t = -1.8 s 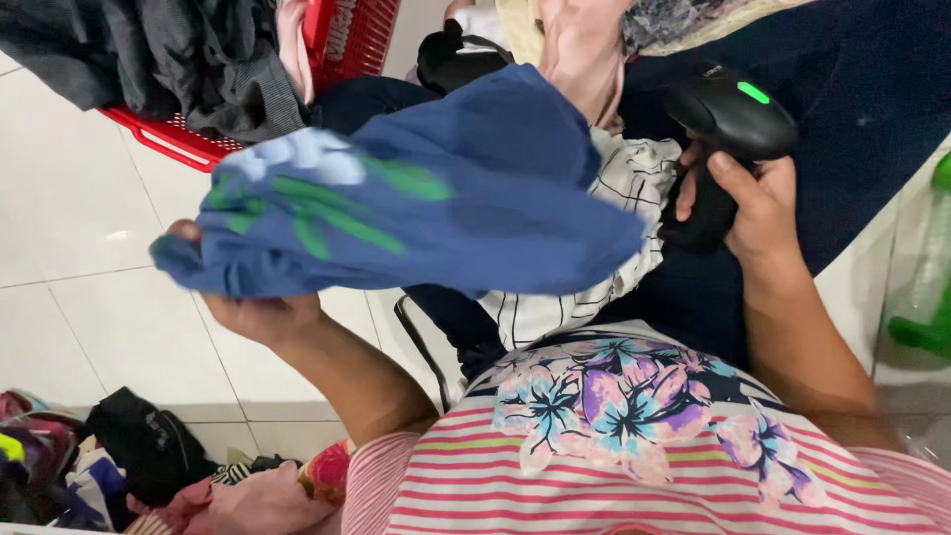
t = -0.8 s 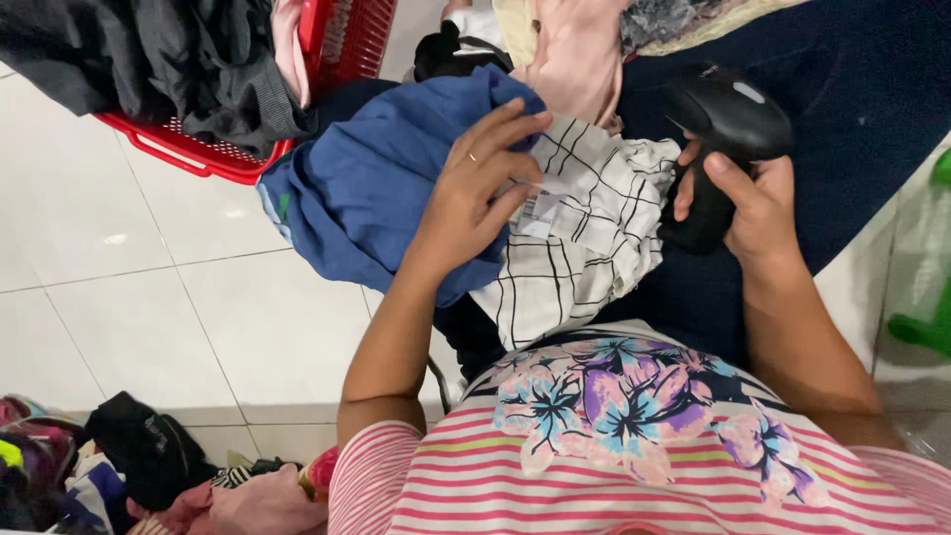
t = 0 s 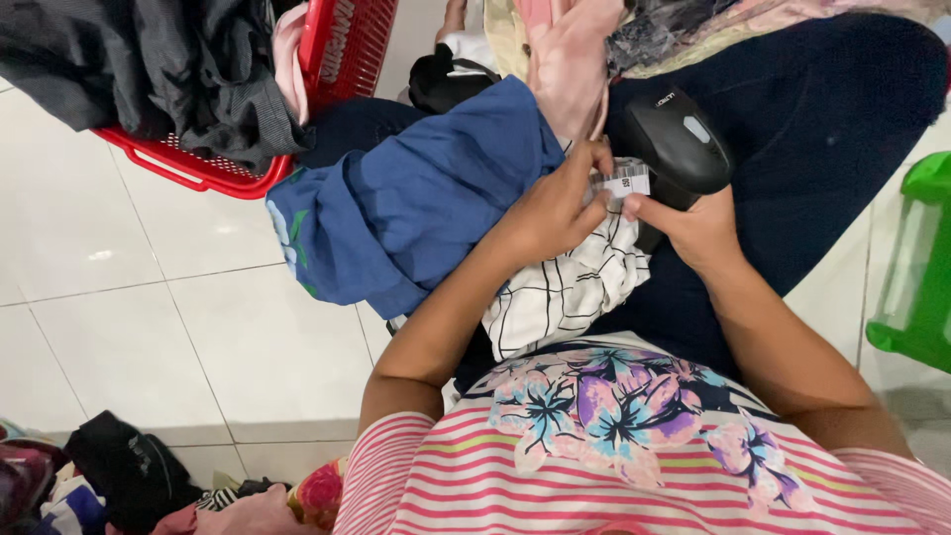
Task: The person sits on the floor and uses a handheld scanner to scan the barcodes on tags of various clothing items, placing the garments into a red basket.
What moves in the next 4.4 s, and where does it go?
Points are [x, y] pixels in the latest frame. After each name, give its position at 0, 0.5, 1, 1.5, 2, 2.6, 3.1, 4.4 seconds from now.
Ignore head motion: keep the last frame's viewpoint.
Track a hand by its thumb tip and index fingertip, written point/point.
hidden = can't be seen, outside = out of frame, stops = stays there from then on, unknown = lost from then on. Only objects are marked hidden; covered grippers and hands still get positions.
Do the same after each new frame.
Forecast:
black handheld barcode scanner: [676, 149] [660, 140] [621, 166] [624, 177] [626, 168] [642, 144] [646, 139] [674, 135]
blue shirt with green print: [409, 201] [375, 211] [362, 206] [363, 207] [359, 205] [353, 197] [136, 39] [316, 18]
white garment with black grid pattern: [572, 282] [572, 282] [572, 282] [572, 282] [572, 282] [572, 282] [572, 282] [562, 241]
left hand: [614, 203]/[614, 173] [511, 137]/[519, 131] [473, 91]/[481, 88] [473, 99]/[482, 94] [475, 106]/[474, 107] [338, 208]/[295, 188] [50, 51]/[43, 45] [521, 137]/[501, 102]
right hand: [621, 204]/[637, 176] [627, 193]/[631, 171] [602, 217]/[611, 230] [604, 221]/[608, 232] [605, 216]/[610, 229] [614, 193]/[615, 198] [619, 192]/[621, 189] [638, 172]/[639, 173]

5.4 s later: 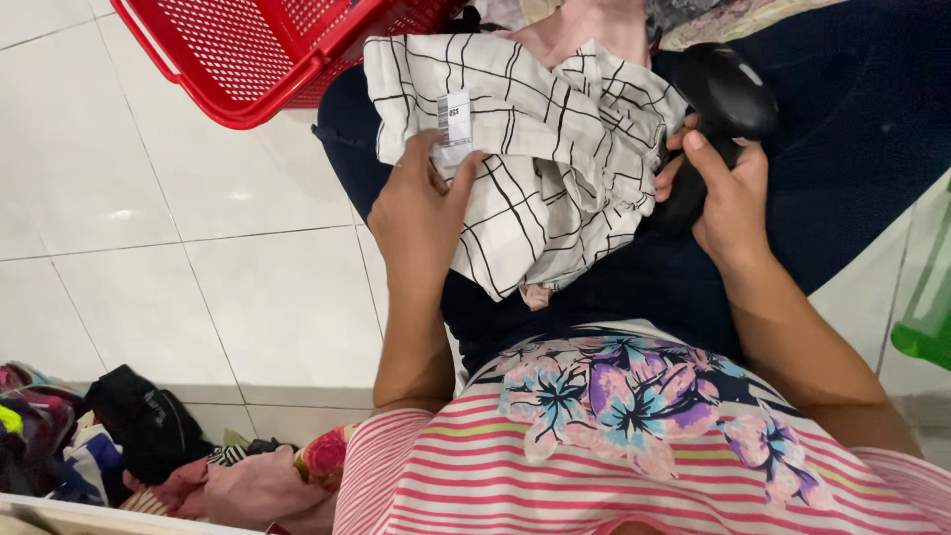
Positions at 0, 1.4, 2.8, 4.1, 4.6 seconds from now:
black handheld barcode scanner: [719, 111] [646, 167] [658, 157] [697, 114] [689, 119]
white garment with black grid pattern: [528, 156] [541, 169] [530, 163] outside outside
red plastic basket: [267, 48] [267, 48] [267, 48] [267, 48] outside
left hand: [473, 153]/[439, 139] [547, 54]/[555, 28] [546, 84]/[555, 64] outside [402, 2]/outside
right hand: [689, 142]/[689, 131] [625, 219]/[657, 175] [633, 211]/[657, 178] [663, 167]/[662, 158] [654, 172]/[655, 170]

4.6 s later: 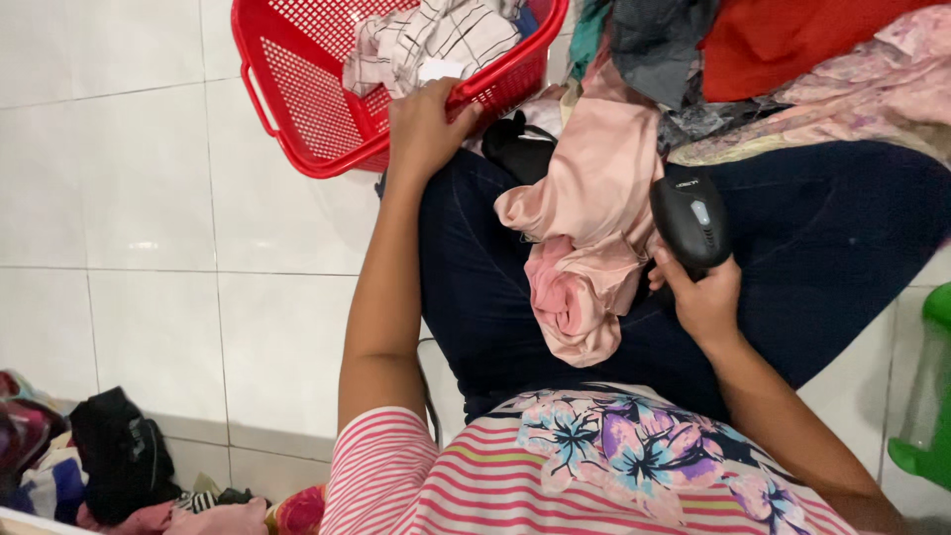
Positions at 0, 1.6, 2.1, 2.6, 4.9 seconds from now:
black handheld barcode scanner: [691, 220] [737, 222] [750, 229] [745, 223] [649, 193]
pink satin garment: [590, 215] [597, 207] [574, 216] [559, 227] [485, 249]
red plastic basket: [386, 77] [410, 131] stops
left hand: [472, 104]/[459, 91] [601, 248]/[613, 209] [564, 224]/[563, 191] [619, 226]/[600, 189] [407, 215]/[379, 230]
right hand: [661, 259]/[662, 258] [703, 244]/[690, 243] [715, 244]/[717, 235] [713, 243]/[717, 229] [631, 205]/[661, 186]

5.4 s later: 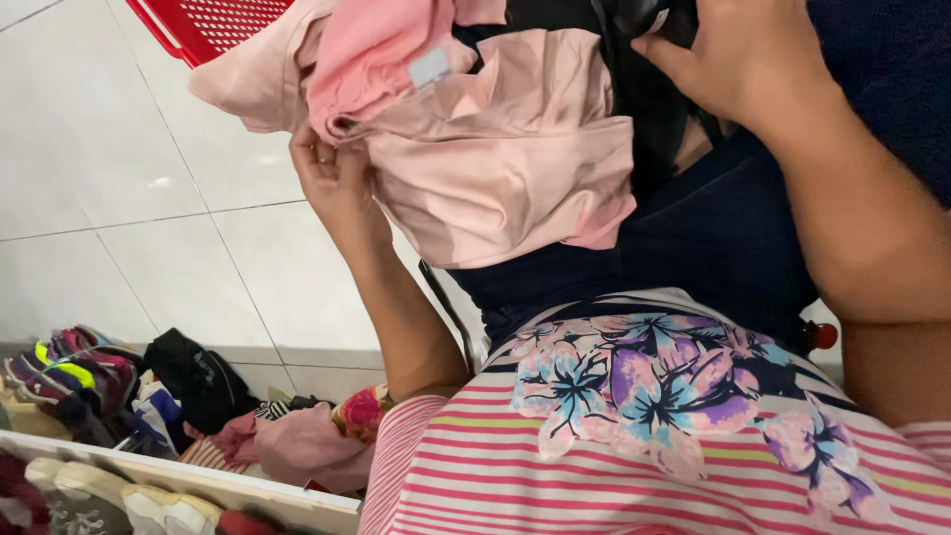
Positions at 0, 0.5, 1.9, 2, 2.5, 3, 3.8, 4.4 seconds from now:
black handheld barcode scanner: [653, 18] [640, 15] [639, 1] outside outside outside [661, 3] outside
pink satin garment: [453, 141] [455, 134] [465, 126] [464, 123] [473, 120] [478, 119] [473, 107] [473, 106]
left hand: [358, 151]/[312, 116] [420, 144]/[399, 124] [444, 101]/[433, 87] [428, 84]/[425, 69] outside outside outside outside

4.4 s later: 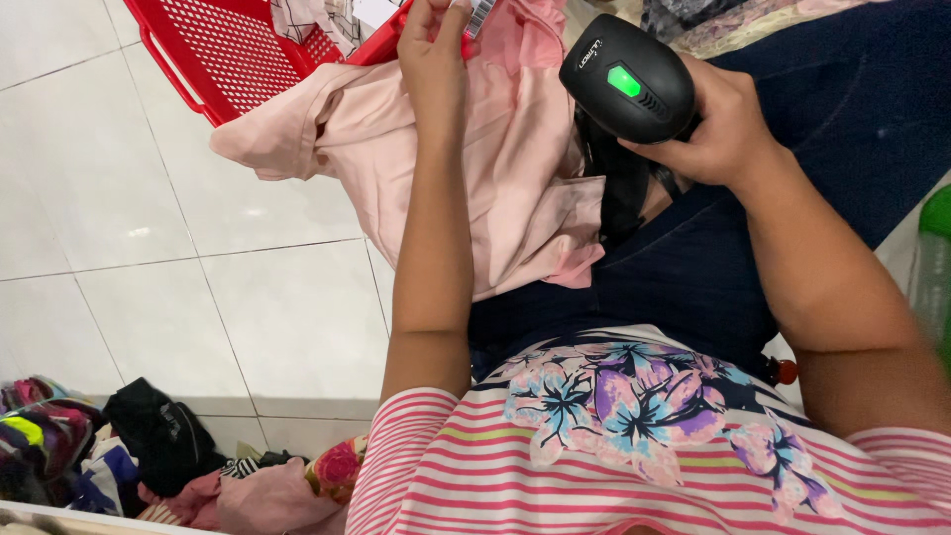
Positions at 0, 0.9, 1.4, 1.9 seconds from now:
black handheld barcode scanner: [627, 82] [656, 39] [662, 38] [658, 29]
pink satin garment: [468, 163] [454, 169] [450, 175] [245, 58]
left hand: [462, 14]/[465, 17] [291, 201]/[240, 203] [375, 180]/[367, 187] outside
right hand: [623, 146]/[647, 103] [636, 90]/[677, 46] [636, 84]/[682, 39] [633, 86]/[674, 32]

